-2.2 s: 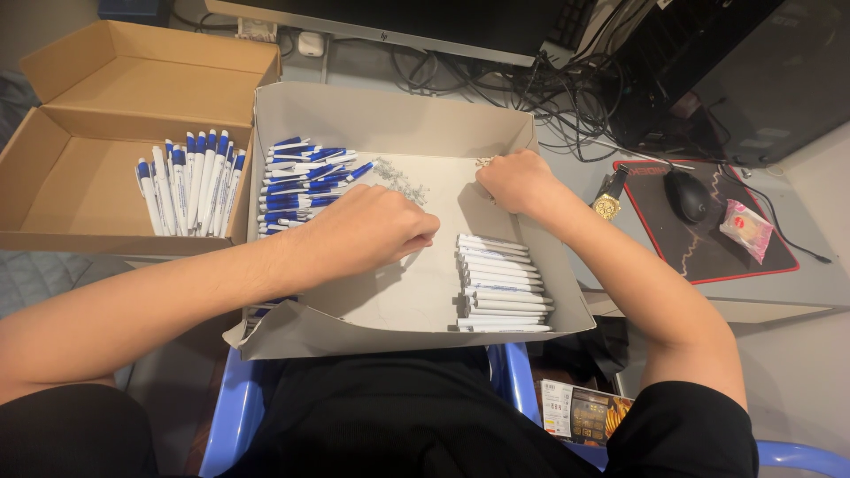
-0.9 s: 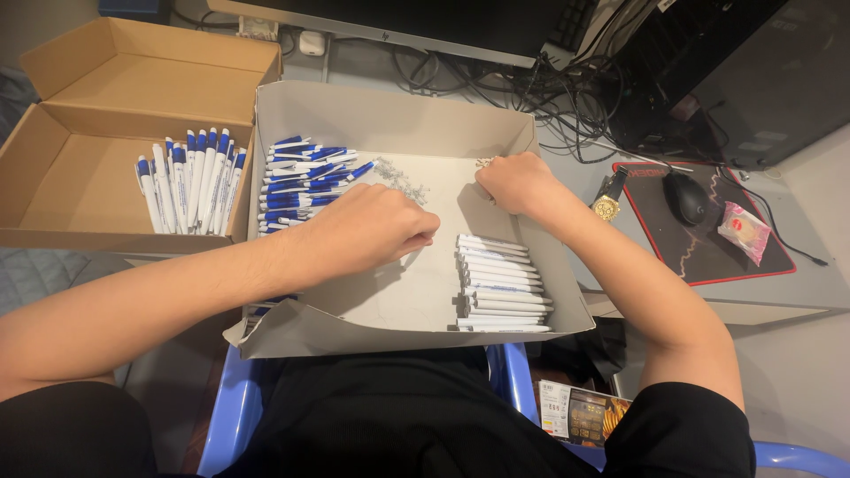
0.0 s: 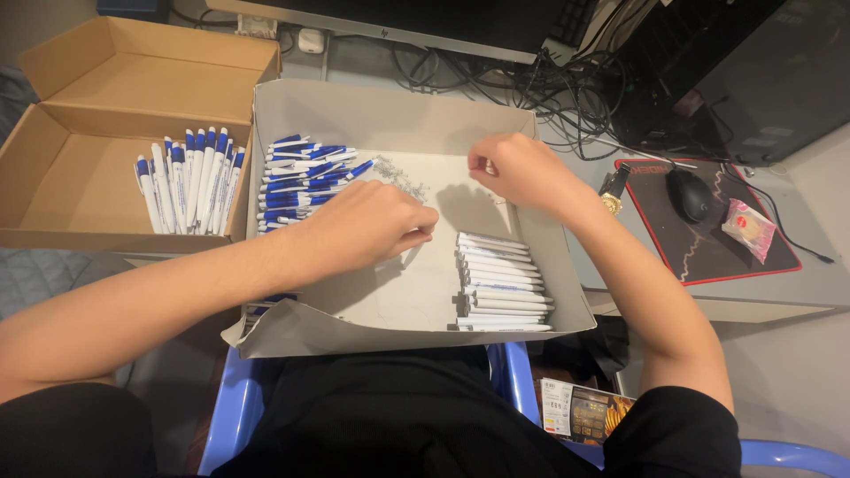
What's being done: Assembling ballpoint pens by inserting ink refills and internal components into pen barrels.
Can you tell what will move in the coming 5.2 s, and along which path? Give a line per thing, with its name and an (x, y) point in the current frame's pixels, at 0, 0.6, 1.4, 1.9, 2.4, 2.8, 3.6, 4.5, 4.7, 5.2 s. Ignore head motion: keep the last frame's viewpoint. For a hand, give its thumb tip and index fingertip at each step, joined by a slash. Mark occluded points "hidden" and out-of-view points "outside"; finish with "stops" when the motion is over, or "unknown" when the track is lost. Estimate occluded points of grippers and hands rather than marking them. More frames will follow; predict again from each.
small cream plastic click piece: (487, 166) (435, 223) (430, 228) (431, 229) (432, 229) (432, 230) hidden hidden hidden (433, 237)
left hand: (422, 233)/(408, 238) (429, 241)/(425, 233) (424, 238)/(419, 232) (422, 239)/(419, 233) (423, 238)/(421, 234) (422, 241)/(420, 239) stops
right hand: (481, 170)/(480, 170) (444, 221)/(438, 219) (442, 222)/(434, 225) (439, 225)/(434, 228) (439, 226)/(435, 226) (442, 225)/(434, 226) (439, 229)/(432, 229) (437, 228)/(432, 230) (440, 226)/(434, 230) (440, 236)/(437, 242)

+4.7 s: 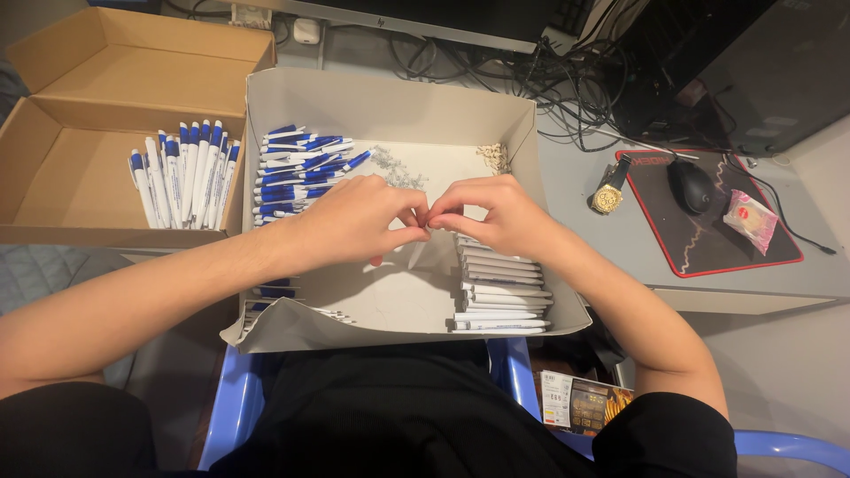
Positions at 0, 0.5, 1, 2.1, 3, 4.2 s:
left hand: (419, 235)/(415, 235) (421, 238)/(416, 238) (422, 237)/(415, 235) (419, 235)/(414, 236) (337, 210)/(342, 198) (329, 215)/(333, 202)
right hand: (436, 219)/(430, 222) (436, 229)/(433, 235) (432, 220)/(422, 222) (433, 218)/(426, 220) (438, 214)/(425, 220) (432, 241)/(412, 235)

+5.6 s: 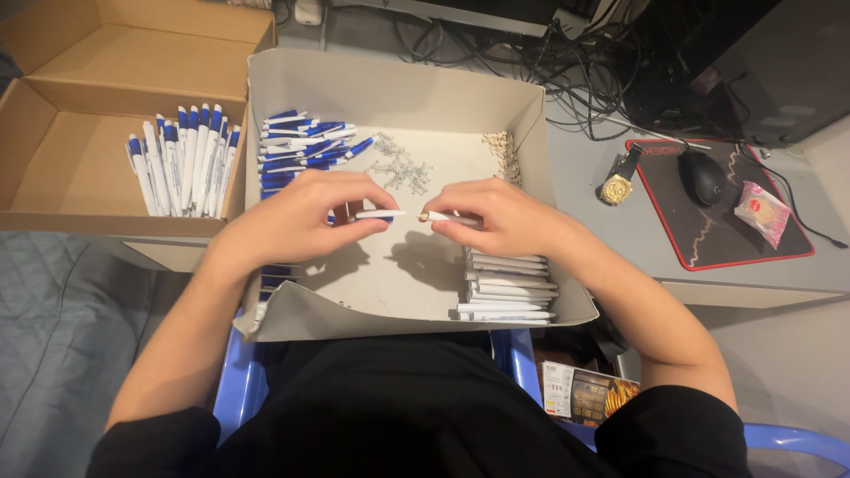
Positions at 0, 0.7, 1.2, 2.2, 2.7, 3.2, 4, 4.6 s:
white pen barrel: (454, 219) (460, 213) (491, 240) (487, 221) (476, 228) (472, 225) (472, 234) (461, 225)
blue pen top with white clip: (377, 215) (382, 218) (351, 255) (350, 213) (394, 208) (413, 218) (418, 231) (385, 218)
small cream plastic click piece: (424, 216) (427, 209) (461, 237) (455, 215) (439, 222) (436, 223) hidden hidden
left hand: (386, 226)/(400, 216) (388, 229)/(403, 217) (356, 258)/(383, 247) (355, 220)/(377, 208) (387, 226)/(409, 206) (404, 231)/(423, 222) (420, 244)/(438, 228) (385, 230)/(406, 223)
right hand: (434, 225)/(425, 226) (446, 216)/(427, 217) (481, 245)/(451, 237) (477, 222)/(450, 217) (469, 236)/(446, 221) (460, 236)/(438, 223) (450, 245)/(437, 222) (477, 246)/(451, 212)

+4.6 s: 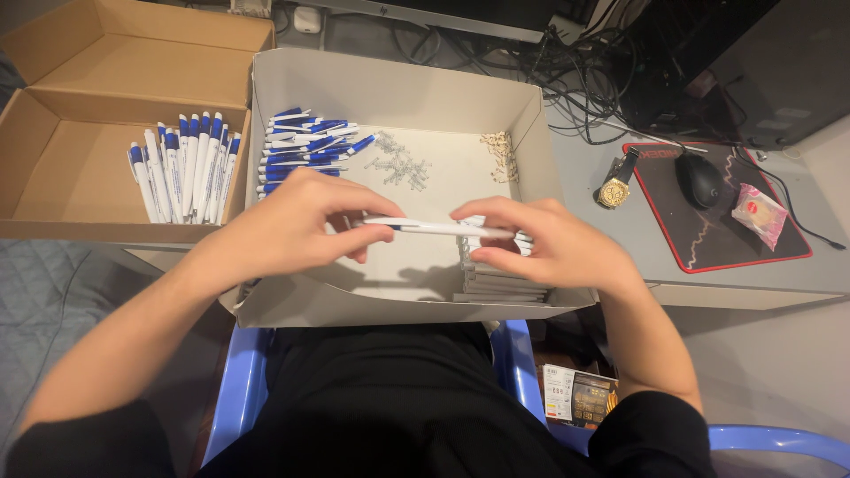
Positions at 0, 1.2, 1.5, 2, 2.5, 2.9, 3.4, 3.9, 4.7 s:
white pen barrel: (460, 230) (444, 245) (445, 246) (444, 247) (443, 248) (447, 241) (447, 243) stops
blue pen top with white clip: (384, 223) (383, 243) stops
left hand: (384, 235)/(405, 228) (386, 257)/(408, 246) (387, 258)/(408, 248) (388, 260)/(407, 248) (388, 257)/(408, 249) (381, 251)/(404, 249) (386, 258)/(406, 251) stops
right hand: (476, 250)/(450, 216) (477, 251)/(467, 254) (477, 249)/(467, 257) (478, 246)/(476, 266) (475, 241)/(490, 275) (481, 250)/(472, 248) (479, 248)/(474, 256) (480, 247)/(473, 261) (482, 251)/(485, 273)

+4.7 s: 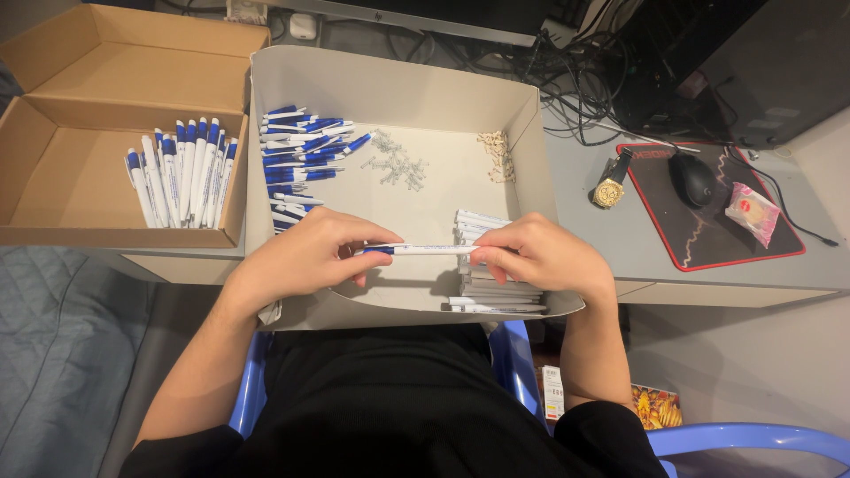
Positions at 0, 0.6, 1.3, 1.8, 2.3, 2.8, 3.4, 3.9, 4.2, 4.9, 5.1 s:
left hand: (384, 262)/(401, 251) (383, 257)/(407, 240) (386, 258)/(409, 239) (385, 257)/(407, 242) (386, 258)/(405, 240) (377, 246)/(396, 249) (383, 246)/(395, 255) stops
right hand: (479, 251)/(482, 273) (480, 237)/(472, 259) (483, 242)/(471, 257) (480, 241)/(485, 268) (484, 236)/(473, 252) (481, 241)/(463, 243) (485, 241)/(470, 251) (480, 241)/(482, 272) (481, 240)/(488, 274) (482, 246)/(464, 250) (486, 244)/(471, 255)

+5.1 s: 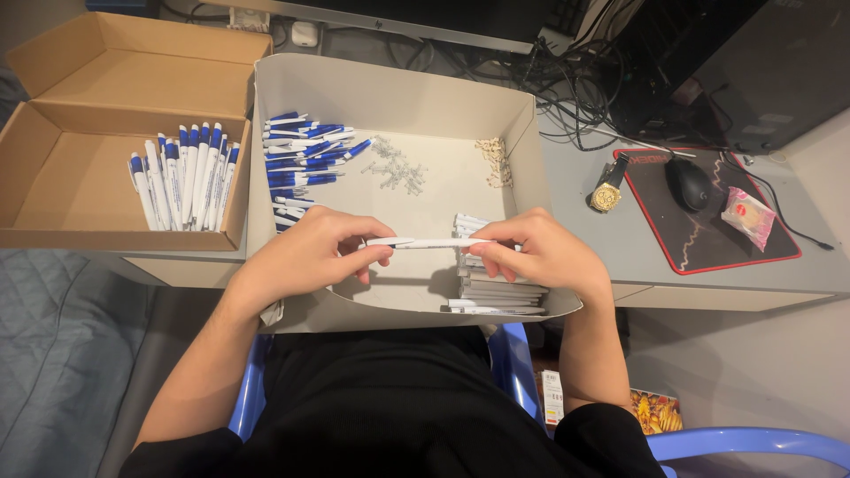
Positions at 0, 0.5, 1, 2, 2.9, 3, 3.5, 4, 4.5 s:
right hand: (485, 247)/(470, 259) (476, 247)/(490, 282) (479, 251)/(465, 248) (476, 244)/(485, 275) (477, 252)/(468, 255) (476, 251)/(472, 263) (474, 247)/(481, 272) (477, 248)/(484, 278) (476, 253)/(466, 257)

